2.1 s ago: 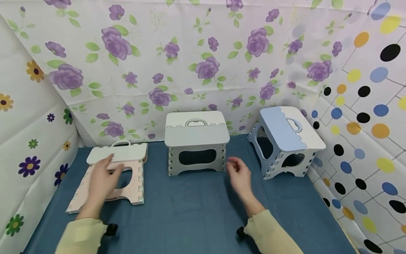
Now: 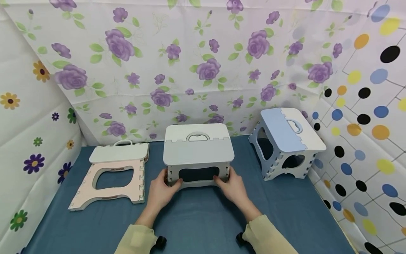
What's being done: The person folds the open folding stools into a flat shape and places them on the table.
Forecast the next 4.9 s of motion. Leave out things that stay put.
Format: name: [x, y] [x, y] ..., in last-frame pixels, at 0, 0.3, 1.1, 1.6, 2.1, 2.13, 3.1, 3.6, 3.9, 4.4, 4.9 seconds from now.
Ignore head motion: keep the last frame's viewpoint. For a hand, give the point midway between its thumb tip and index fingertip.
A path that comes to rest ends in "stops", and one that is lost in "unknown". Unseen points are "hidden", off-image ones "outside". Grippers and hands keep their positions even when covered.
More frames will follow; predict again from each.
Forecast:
left hand: [176, 173] [177, 179] [177, 183] stops

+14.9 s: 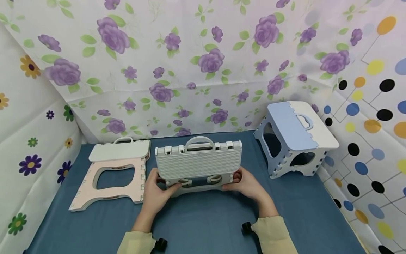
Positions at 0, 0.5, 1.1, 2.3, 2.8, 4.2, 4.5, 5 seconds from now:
grey-green and white folding stool: [199, 165] [199, 163] [199, 163] [192, 154] [188, 164] [185, 164] stops
left hand: [174, 175] [176, 175] [177, 181] [172, 179] [165, 179] stops
right hand: [222, 177] [221, 176] [221, 177] [219, 177] [217, 182] [212, 181] stops

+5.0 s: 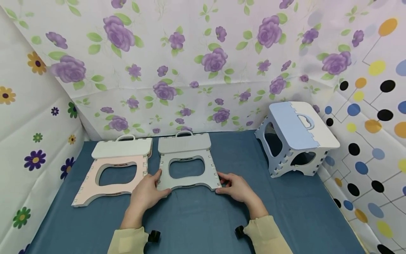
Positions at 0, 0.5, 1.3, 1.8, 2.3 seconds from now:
right hand: [214, 179] [214, 180] [263, 161] [313, 159] [312, 158]

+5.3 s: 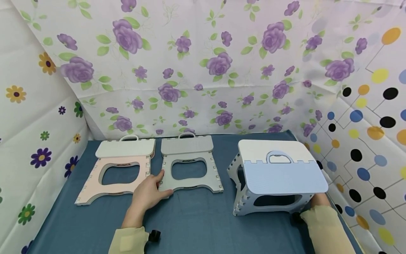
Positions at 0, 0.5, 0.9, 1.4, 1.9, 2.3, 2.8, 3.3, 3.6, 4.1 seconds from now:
left hand: [166, 179] [167, 179] [163, 173] [203, 179] [237, 193] [242, 197] stops

